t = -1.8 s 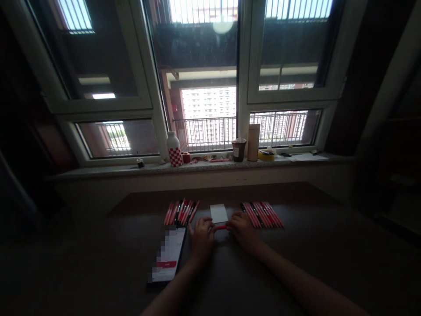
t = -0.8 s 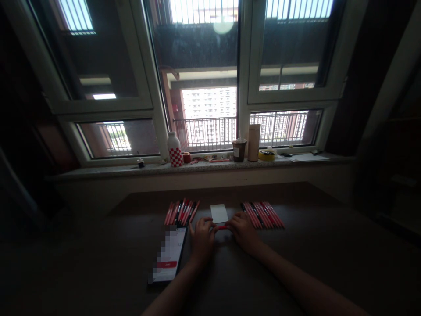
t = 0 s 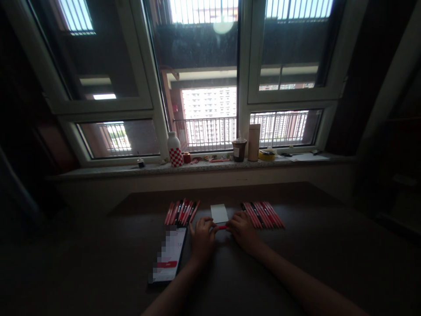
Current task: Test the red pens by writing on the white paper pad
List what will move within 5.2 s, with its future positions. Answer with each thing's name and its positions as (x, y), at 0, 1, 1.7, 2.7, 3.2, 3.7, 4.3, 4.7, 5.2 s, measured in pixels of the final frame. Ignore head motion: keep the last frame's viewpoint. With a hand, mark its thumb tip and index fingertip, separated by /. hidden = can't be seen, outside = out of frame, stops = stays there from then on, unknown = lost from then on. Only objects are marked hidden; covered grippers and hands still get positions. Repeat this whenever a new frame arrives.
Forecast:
red pen: (224, 227) (223, 228) (223, 227) (222, 227) (222, 227) (224, 226) (228, 222) (232, 220) (239, 222)
right hand: (227, 228)/(226, 227) (227, 227)/(225, 228) (226, 228)/(226, 227) (228, 226)/(227, 226) (229, 226)/(226, 226) (227, 225)/(226, 222) (228, 223)/(233, 212) (238, 210)/(237, 213) (252, 204)/(244, 218)

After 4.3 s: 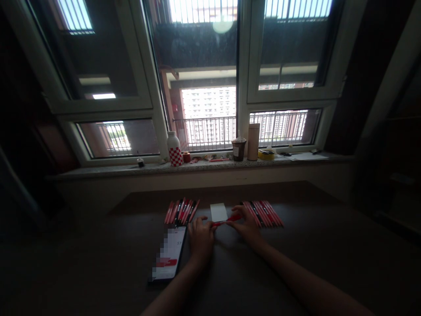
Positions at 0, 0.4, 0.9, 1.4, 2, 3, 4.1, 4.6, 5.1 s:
red pen: (227, 221) (231, 219) (239, 220) (239, 221) (239, 221) (239, 217) stops
white paper pad: (218, 212) (218, 212) (218, 212) (218, 212) (218, 212) (220, 223) (224, 227) (229, 232) (229, 233)
left hand: (213, 227)/(215, 225) (220, 226)/(219, 225) (214, 225)/(217, 226) (215, 226)/(217, 227) (217, 229)/(219, 219) (218, 230)/(218, 228) (221, 233)/(222, 231) (223, 236)/(222, 229) (223, 236)/(219, 227)
right hand: (228, 222)/(232, 211) (237, 209)/(237, 212) (251, 203)/(244, 216) (253, 206)/(247, 219) (252, 205)/(245, 218) (239, 213)/(242, 208) (233, 211)/(230, 212) (234, 214)/(234, 214) (231, 221)/(228, 220)

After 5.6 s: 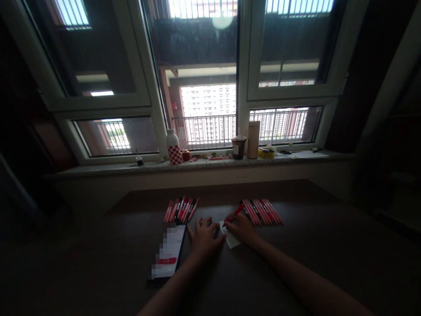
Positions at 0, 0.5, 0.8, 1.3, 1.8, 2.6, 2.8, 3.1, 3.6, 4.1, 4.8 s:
white paper pad: (230, 233) (230, 233) (230, 233) (230, 233) (230, 233) (230, 232) (228, 230) (228, 229) (222, 221) (219, 219) (218, 217)
left hand: (224, 235)/(221, 226) (224, 236)/(220, 226) (224, 236)/(220, 226) (224, 236)/(220, 226) (224, 236)/(220, 226) (222, 235)/(219, 224) (217, 230)/(214, 219) (224, 235)/(224, 231) (217, 232)/(217, 226) (218, 231)/(221, 229) (215, 228)/(217, 220)
right hand: (227, 223)/(225, 223) (226, 223)/(224, 224) (227, 223)/(225, 223) (227, 222)/(226, 222) (229, 221)/(228, 222) (229, 217)/(228, 219) (233, 211)/(229, 219) (234, 209)/(231, 216) (234, 212)/(237, 202) (232, 216)/(243, 196) (233, 215)/(242, 195)

